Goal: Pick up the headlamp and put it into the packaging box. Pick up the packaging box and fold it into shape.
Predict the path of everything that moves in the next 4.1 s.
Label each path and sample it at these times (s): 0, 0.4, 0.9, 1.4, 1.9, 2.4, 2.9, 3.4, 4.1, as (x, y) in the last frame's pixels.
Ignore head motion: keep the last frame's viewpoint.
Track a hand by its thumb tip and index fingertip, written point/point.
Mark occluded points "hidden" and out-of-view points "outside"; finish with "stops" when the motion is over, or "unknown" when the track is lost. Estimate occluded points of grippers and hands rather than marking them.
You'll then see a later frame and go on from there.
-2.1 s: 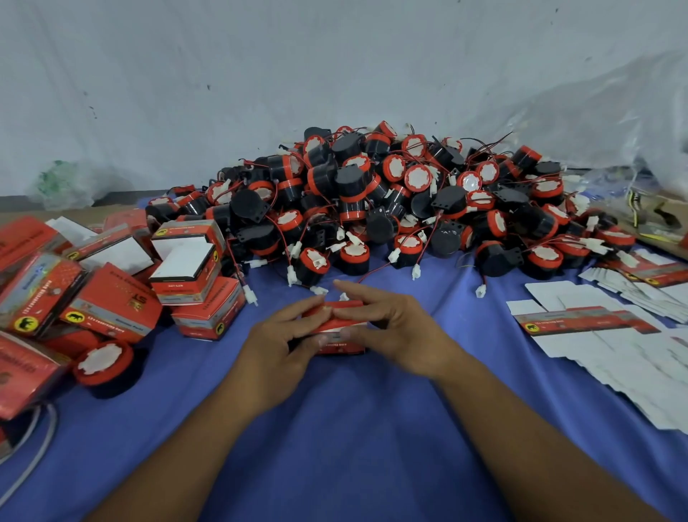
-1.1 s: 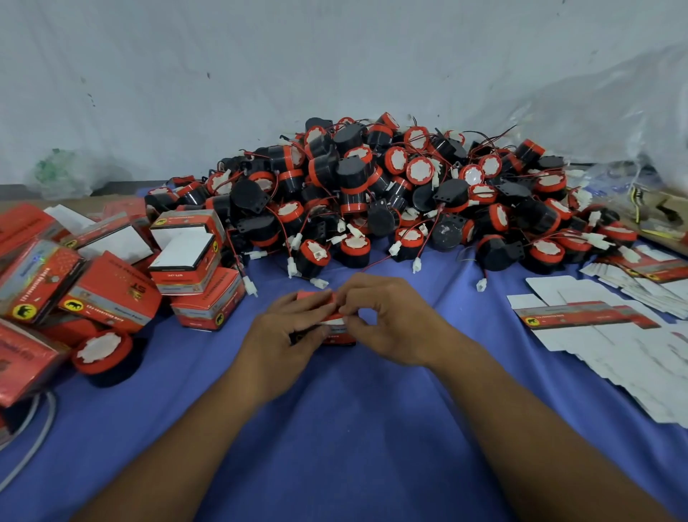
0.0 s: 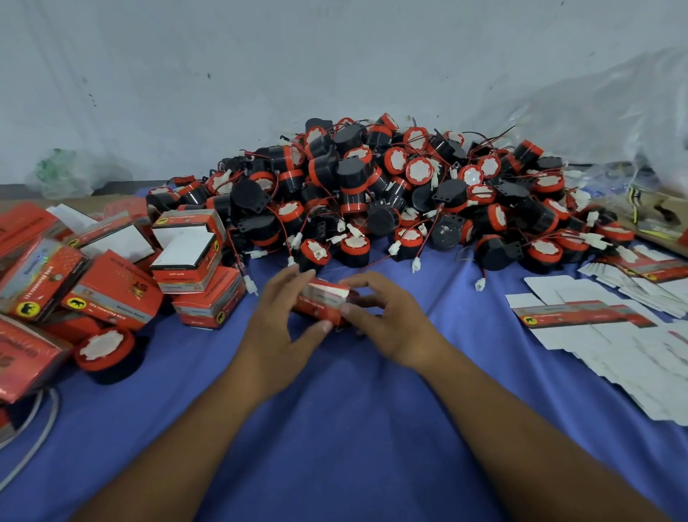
red packaging box: (324, 301) (322, 299) (322, 303) (317, 305) (322, 312) (322, 311) (295, 265) (149, 223) (146, 233)
left hand: (327, 321)/(311, 271) (338, 326)/(307, 267) (340, 324)/(314, 269) (338, 323)/(311, 272) (320, 310)/(317, 294) (321, 333)/(321, 289) (288, 288)/(274, 254) (161, 249)/(115, 212) (263, 295)/(267, 283)
right hand: (341, 307)/(338, 289) (339, 305)/(337, 293) (351, 292)/(345, 320) (339, 292)/(326, 287) (348, 308)/(331, 289) (338, 320)/(329, 296) (341, 306)/(339, 269) (343, 316)/(337, 301) (525, 330)/(535, 317)

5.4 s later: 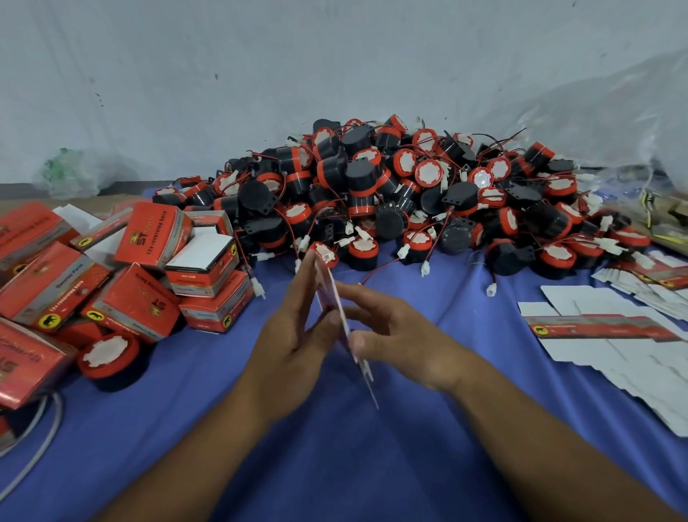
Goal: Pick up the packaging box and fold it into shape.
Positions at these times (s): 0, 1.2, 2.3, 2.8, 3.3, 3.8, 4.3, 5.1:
red packaging box: (339, 317) (353, 334) (378, 336) (341, 343) (354, 315) (348, 321) (343, 302) (342, 310)
left hand: (340, 308)/(315, 249) (348, 332)/(330, 264) (356, 325)/(363, 300) (324, 315)/(331, 287) (341, 309)/(339, 286) (328, 304)/(337, 282) (374, 337)/(296, 252) (357, 331)/(316, 261)
right hand: (330, 332)/(319, 283) (329, 352)/(314, 290) (367, 312)/(356, 280) (337, 334)/(327, 301) (357, 284)/(342, 285) (353, 281)/(337, 291) (350, 287)/(342, 267) (335, 303)/(332, 257)

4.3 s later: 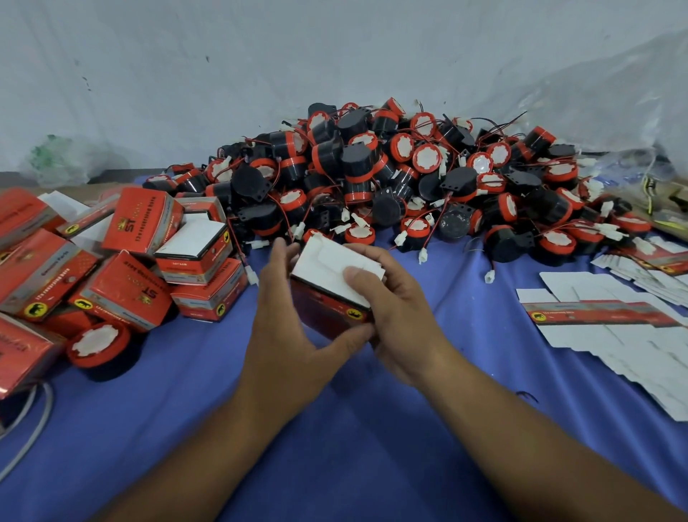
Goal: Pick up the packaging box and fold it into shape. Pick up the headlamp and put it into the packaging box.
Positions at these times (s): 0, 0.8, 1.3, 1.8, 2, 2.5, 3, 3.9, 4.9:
red packaging box: (334, 285) (333, 294) (325, 293) (332, 293) (336, 293) (339, 295) (343, 308) (321, 306) (351, 327)
red and black headlamp: (314, 235) (314, 235) (314, 235) (314, 235) (314, 235) (314, 235) (314, 235) (301, 241) (376, 261)
left hand: (369, 323)/(288, 237) (351, 318)/(310, 247) (349, 312)/(300, 252) (354, 315)/(306, 243) (348, 309)/(313, 241) (321, 327)/(303, 297) (329, 321)/(321, 310) (299, 336)/(298, 290) (333, 355)/(330, 301)
right hand: (345, 273)/(336, 253) (329, 289)/(326, 243) (336, 280)/(325, 240) (342, 277)/(326, 247) (340, 282)/(332, 242) (339, 328)/(352, 287) (336, 304)/(370, 317) (335, 266)/(321, 245) (383, 288)/(377, 232)

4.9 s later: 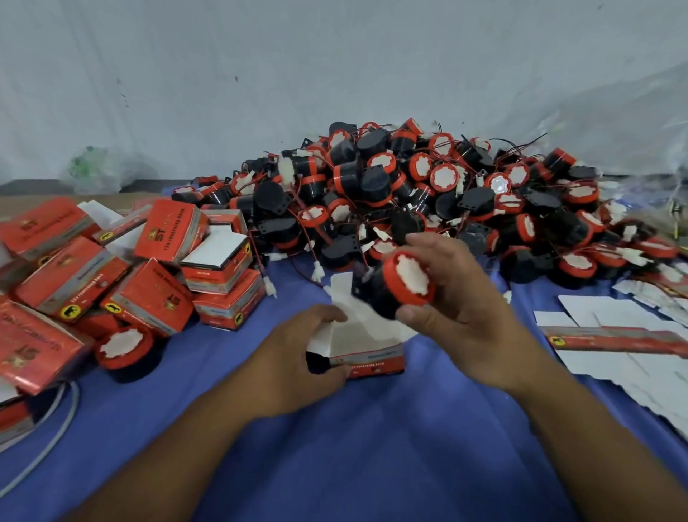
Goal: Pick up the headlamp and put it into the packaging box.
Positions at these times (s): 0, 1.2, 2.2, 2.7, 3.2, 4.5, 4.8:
red packaging box: (365, 342) (370, 329) (373, 344) (366, 346) (379, 341) (390, 324) (391, 327)
red and black headlamp: (398, 282) (375, 323) (377, 339) (377, 342) (384, 345) (400, 319) (400, 319)
left hand: (347, 369)/(346, 315) (342, 319)/(342, 278) (348, 328)/(355, 331) (348, 340)/(340, 352) (355, 349)/(341, 309) (368, 327)/(372, 335) (369, 326)/(381, 319)
right hand: (400, 305)/(396, 250) (377, 320)/(383, 330) (387, 292)/(386, 294) (373, 299)/(373, 323) (364, 314)/(379, 322) (438, 279)/(420, 285) (406, 303)/(410, 308)

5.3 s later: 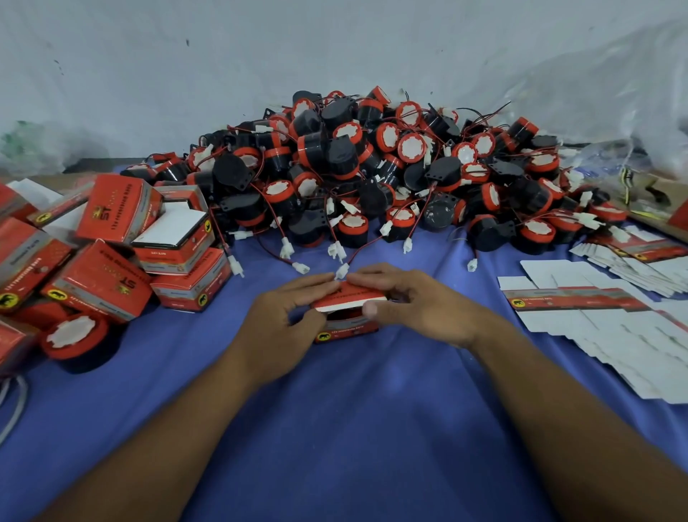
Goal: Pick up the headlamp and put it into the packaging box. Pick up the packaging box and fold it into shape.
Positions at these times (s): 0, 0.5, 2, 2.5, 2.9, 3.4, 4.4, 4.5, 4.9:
red packaging box: (347, 312) (349, 313) (333, 304) (136, 180) (126, 186) (273, 251) (168, 198) (170, 199) (146, 194)
red packaging box: (570, 299) (570, 299) (570, 299) (570, 299) (572, 295) (581, 289) (436, 218) (433, 218) (424, 207)
left hand: (317, 309)/(337, 279) (331, 301)/(340, 274) (322, 333)/(326, 279) (141, 209)/(124, 169) (138, 212)/(109, 172) (199, 219)/(172, 195) (177, 222)/(155, 185) (182, 227)/(153, 190) (230, 237)/(193, 190)
right hand: (354, 307)/(341, 279) (355, 307)/(343, 277) (344, 294)/(341, 283) (402, 263)/(407, 257) (497, 299)/(535, 273) (504, 300)/(515, 275) (462, 228)/(460, 238) (460, 227)/(457, 237) (480, 201)/(472, 195)

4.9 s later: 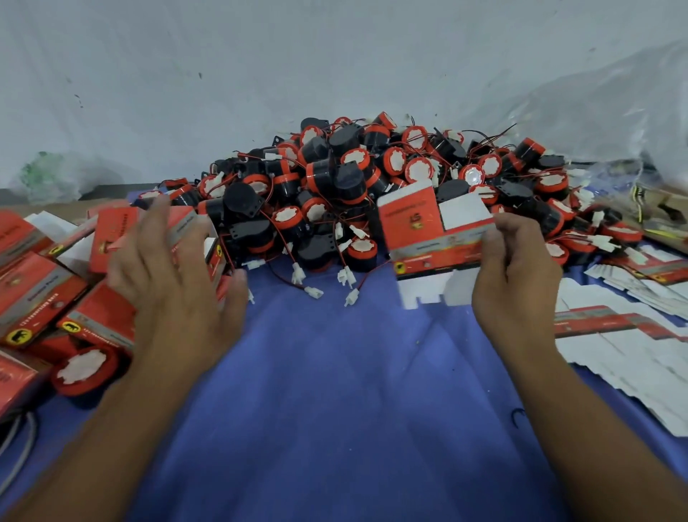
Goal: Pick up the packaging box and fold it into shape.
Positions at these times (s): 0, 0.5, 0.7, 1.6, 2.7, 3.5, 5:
red packaging box: (437, 241) (352, 323) (360, 335) (341, 330) (354, 344) (358, 339) (356, 327)
left hand: (241, 269)/(205, 224) (357, 335)/(369, 308) (319, 315)/(342, 297) (345, 320)/(345, 301) (348, 358)/(340, 295) (353, 338)/(347, 292) (376, 369)/(338, 302)
right hand: (493, 230)/(484, 223) (345, 333)/(348, 289) (338, 345)/(328, 294) (353, 324)/(359, 281) (356, 348)/(346, 302) (354, 323)/(354, 305) (381, 282)/(337, 300)

